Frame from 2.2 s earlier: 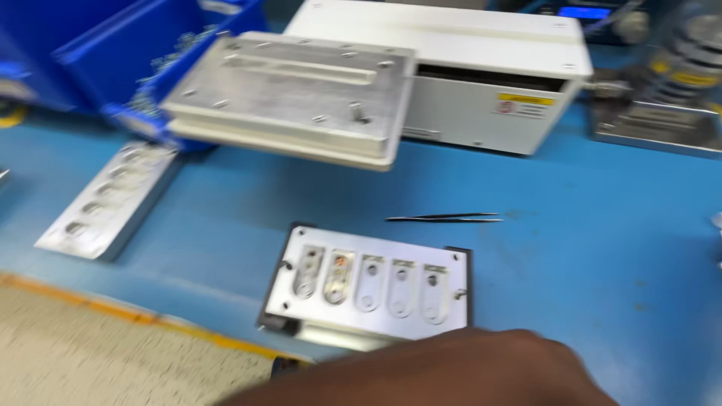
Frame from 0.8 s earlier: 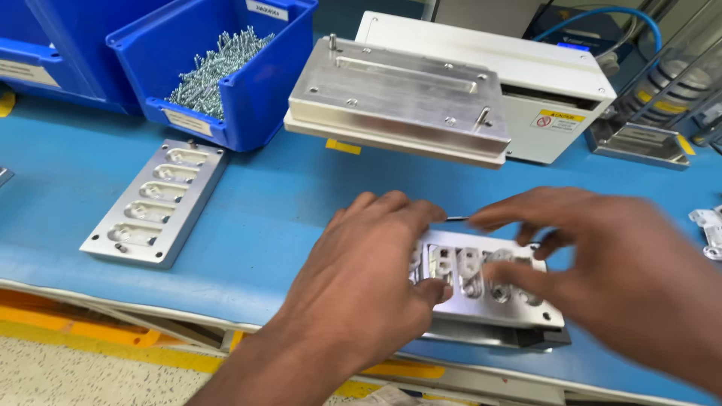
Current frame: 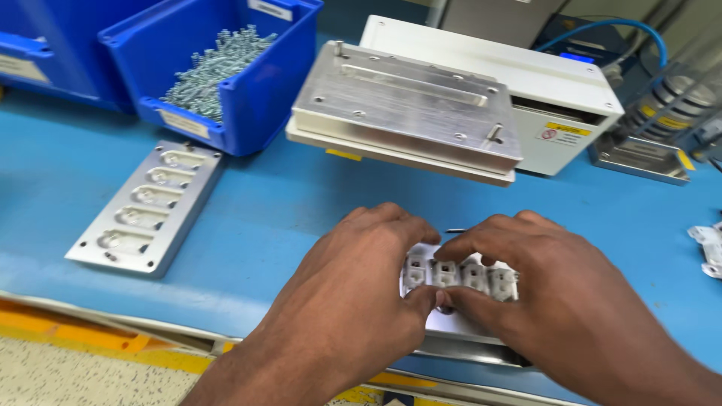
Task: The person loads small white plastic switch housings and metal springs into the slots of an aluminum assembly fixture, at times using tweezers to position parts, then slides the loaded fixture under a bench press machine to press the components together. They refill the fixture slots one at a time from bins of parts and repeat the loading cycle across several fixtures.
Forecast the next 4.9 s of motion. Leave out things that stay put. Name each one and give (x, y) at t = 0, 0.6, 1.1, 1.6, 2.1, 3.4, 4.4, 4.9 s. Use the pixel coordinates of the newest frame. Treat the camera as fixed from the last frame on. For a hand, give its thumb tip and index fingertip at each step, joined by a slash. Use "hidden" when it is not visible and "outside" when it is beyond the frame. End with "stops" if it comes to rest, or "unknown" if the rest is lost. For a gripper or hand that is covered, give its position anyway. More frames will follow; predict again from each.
black tweezers: (460, 230) (460, 230) (460, 230) (460, 230) (460, 230) (586, 234) (543, 235) (518, 225)
white plastic switch housing: hidden hidden (702, 254) (631, 271) (532, 295) stops
white plastic switch housing: hidden hidden (624, 305) (507, 274) (389, 291) hidden hidden hidden
left hand: (433, 303)/(426, 256) (686, 305)/(654, 280) (670, 321)/(617, 314) (526, 305)/(488, 271) (411, 321)/(395, 282) (523, 301)/(505, 284) (468, 304)/(456, 278) (449, 302)/(436, 268)
right hand: (470, 295)/(473, 254) (674, 247)/(676, 236) (672, 261)/(671, 242) unknown

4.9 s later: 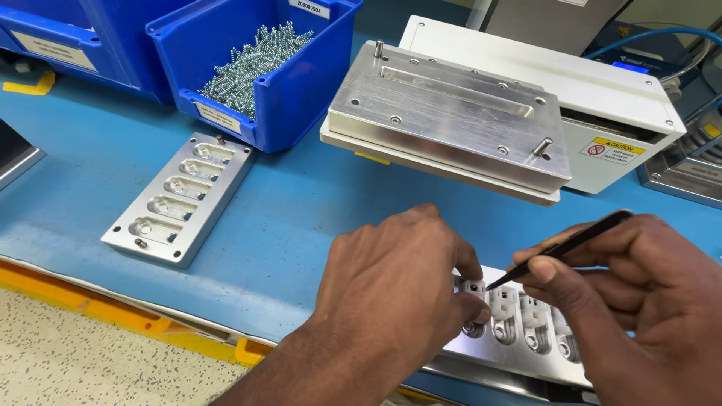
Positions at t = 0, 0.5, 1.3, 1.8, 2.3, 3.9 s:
aluminum five-slot fixture plate: (504, 327) (504, 327) (504, 327) (490, 319) (484, 66) (452, 98)
black tweezers: (560, 249) (540, 246) (501, 236) (544, 291) (623, 33) hidden
white plastic switch housing: (503, 309) (503, 309) (503, 309) (503, 309) (486, 41) (465, 79)
white plastic switch housing: (534, 318) (534, 318) (534, 318) (534, 318) (530, 53) (501, 89)
white plastic switch housing: (565, 332) (565, 332) (565, 332) (565, 332) (571, 64) (538, 99)
left hand: (476, 324)/(463, 286) (479, 326)/(464, 285) (447, 317)/(425, 281) (422, 376)/(418, 254) (366, 114)/outside (305, 346)/(307, 314)
right hand: (546, 261)/(565, 253) (531, 258)/(550, 249) (501, 255)/(518, 239) (528, 362)/(535, 268) (524, 158)/(553, 68) (570, 87)/(586, 28)

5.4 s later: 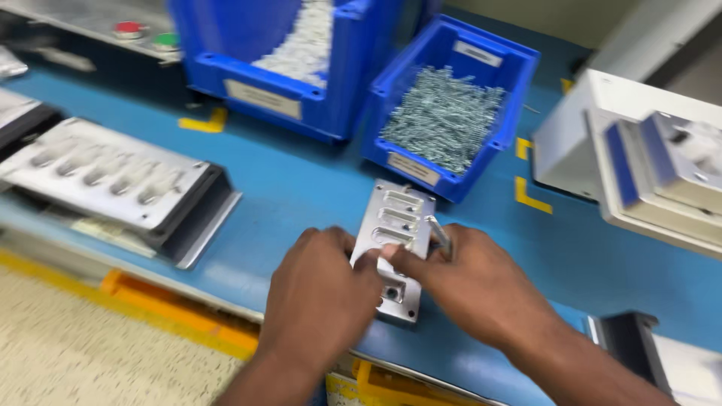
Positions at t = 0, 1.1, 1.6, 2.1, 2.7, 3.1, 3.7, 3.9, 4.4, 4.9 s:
aluminum five-slot fixture plate: (393, 248) outside outside stops
black tweezers: (440, 235) hidden hidden hidden outside outside outside outside outside outside
white plastic switch housing: hidden hidden (546, 367) (650, 349) (677, 364) stops
white plastic switch housing: hidden hidden hidden hidden outside outside (714, 368) (701, 362) (716, 370) (716, 370)
white plastic switch housing: hidden hidden hidden hidden hidden hidden outside outside (717, 370) (709, 367)
left hand: (368, 254)/(355, 258) (651, 379)/(574, 354) (573, 382)/(538, 344) (665, 386)/(620, 355) outside outside (687, 379)/(648, 346) (672, 381)/(635, 350) (682, 376)/(664, 336) outside
right hand: (389, 256)/(432, 277) outside/(669, 329) outside outside outside outside outside outside (708, 379)/(697, 346) outside

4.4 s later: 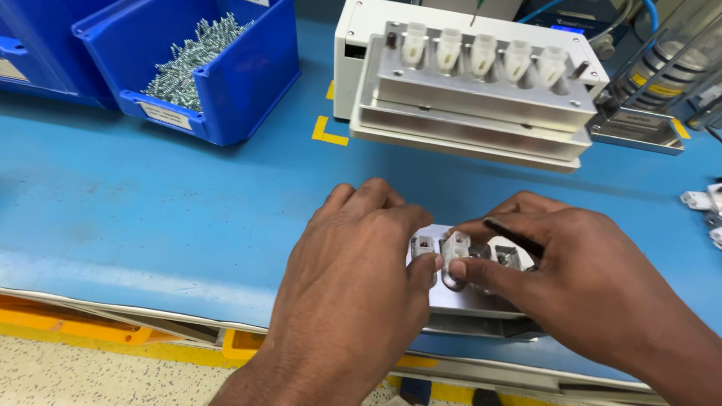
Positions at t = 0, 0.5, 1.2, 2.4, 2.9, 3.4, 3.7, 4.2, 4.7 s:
black tweezers: (514, 238) (707, 183) (694, 273) (664, 261) (647, 254) (633, 247) (626, 244) (580, 213) (542, 206)
white plastic switch housing: hidden (693, 205) (553, 295) hidden hidden (482, 261) stops
white plastic switch housing: hidden hidden hidden (549, 259) (567, 269) (502, 260) (510, 262) stops
left hand: (420, 266)/(415, 234) (464, 279)/(467, 236) (593, 323)/(546, 279) (568, 288)/(552, 256) (590, 291)/(544, 268) (502, 279)/(482, 257) (512, 281)/(500, 238) (504, 282)/(497, 250) (487, 283)/(472, 246)
right hand: (443, 264)/(457, 240) (651, 212)/(650, 182) (589, 274)/(583, 252) (568, 260)/(566, 265) (654, 195)/(656, 192) unknown

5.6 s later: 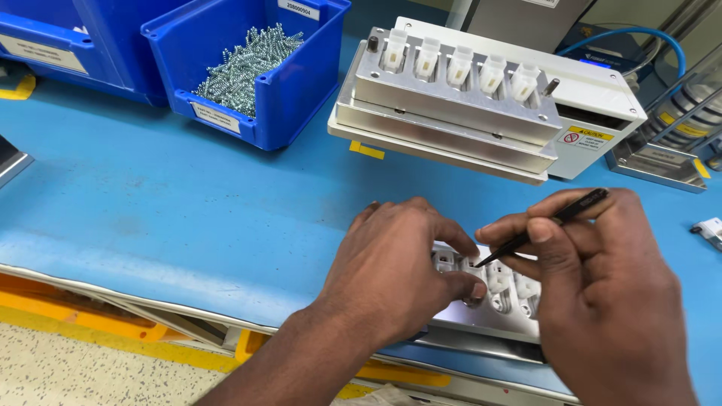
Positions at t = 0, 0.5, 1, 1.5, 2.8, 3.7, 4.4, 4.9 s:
aluminum five-slot fixture plate: (457, 88) (457, 88) (457, 88) (455, 90) (233, 29) (249, 34) outside outside
aluminum five-slot fixture plate: (496, 293) (496, 293) (496, 293) (496, 293) (496, 293) (496, 293) (497, 291) (563, 91)
black tweezers: (541, 228) (520, 225) (704, 212) (573, 91) hidden hidden hidden hidden
white plastic switch housing: (459, 65) (459, 65) (459, 65) (454, 70) (235, 9) (244, 17) outside outside
white plastic switch housing: (492, 74) (492, 74) (492, 74) (486, 78) (259, 18) (265, 22) outside outside
white plastic switch housing: (523, 82) (523, 82) (523, 82) (515, 87) (286, 28) (285, 27) outside outside
white plastic switch housing: (444, 264) (444, 264) (444, 264) (444, 264) (444, 264) (444, 264) (444, 264) (481, 35)
white plastic switch housing: (472, 273) (472, 273) (472, 273) (472, 273) (472, 273) (472, 273) (472, 273) (527, 59)
white plastic switch housing: (500, 282) (500, 282) (500, 282) (500, 282) (500, 282) (500, 282) (500, 282) (571, 80)
white plastic switch housing: (528, 290) (528, 290) (528, 290) (528, 290) (528, 290) (528, 290) (528, 290) (614, 100)
white plastic switch housing: (553, 290) (553, 290) (553, 290) (553, 290) (553, 290) (553, 290) (553, 290) (655, 120)
left hand: (479, 300)/(461, 256) (456, 304)/(441, 251) (355, 114)/(325, 105) (398, 71)/(359, 78) (200, 11)/(218, 33) (204, 10)/(209, 21) outside (363, 60)/(347, 126)
right hand: (542, 219)/(549, 211) (548, 221)/(550, 216) (595, 227)/(616, 205) (491, 159)/(516, 106) (555, 330)/(595, 276) (538, 339)/(499, 264) (535, 354)/(519, 260) (557, 193)/(553, 95)

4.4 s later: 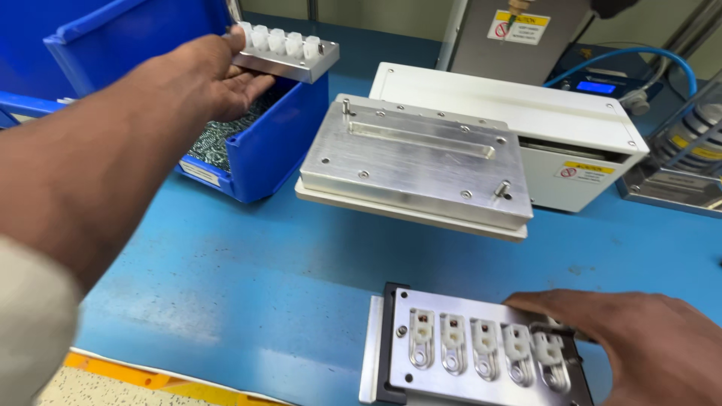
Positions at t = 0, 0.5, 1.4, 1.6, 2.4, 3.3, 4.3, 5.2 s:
aluminum five-slot fixture plate: (485, 352) (505, 168) (428, 148) (426, 149) (426, 149) (426, 149) (426, 149) hidden
black tweezers: hidden hidden (631, 167) hidden hidden (572, 293) (572, 293) hidden
white plastic switch housing: (422, 332) (433, 99) (363, 117) (359, 115) (359, 115) (359, 115) (359, 115) hidden
white plastic switch housing: (452, 336) (484, 120) (398, 122) (392, 121) (392, 121) (392, 121) (392, 121) hidden
white plastic switch housing: (484, 341) (531, 140) (432, 128) (426, 127) (426, 127) (426, 127) (426, 127) hidden
white plastic switch housing: (517, 345) (584, 157) (468, 134) (460, 132) (460, 132) (460, 132) (460, 132) hidden
white plastic switch housing: (548, 351) (632, 176) (504, 139) (494, 139) (494, 139) (494, 139) (494, 139) hidden
bunch of small metal springs: hidden hidden hidden hidden hidden hidden (215, 137) outside
left hand: (243, 23)/(263, 45) (314, 134)/(312, 190) (320, 221)/(305, 182) (285, 373)/(270, 285) (234, 344)/(206, 309) (287, 145)/(303, 123) (198, 114)/(219, 133) outside
right hand: outside/(526, 300) (554, 234)/(544, 128) (531, 213)/(539, 129) (551, 170)/(546, 99) (551, 257)/(551, 216) outside (404, 340)/(411, 311) outside

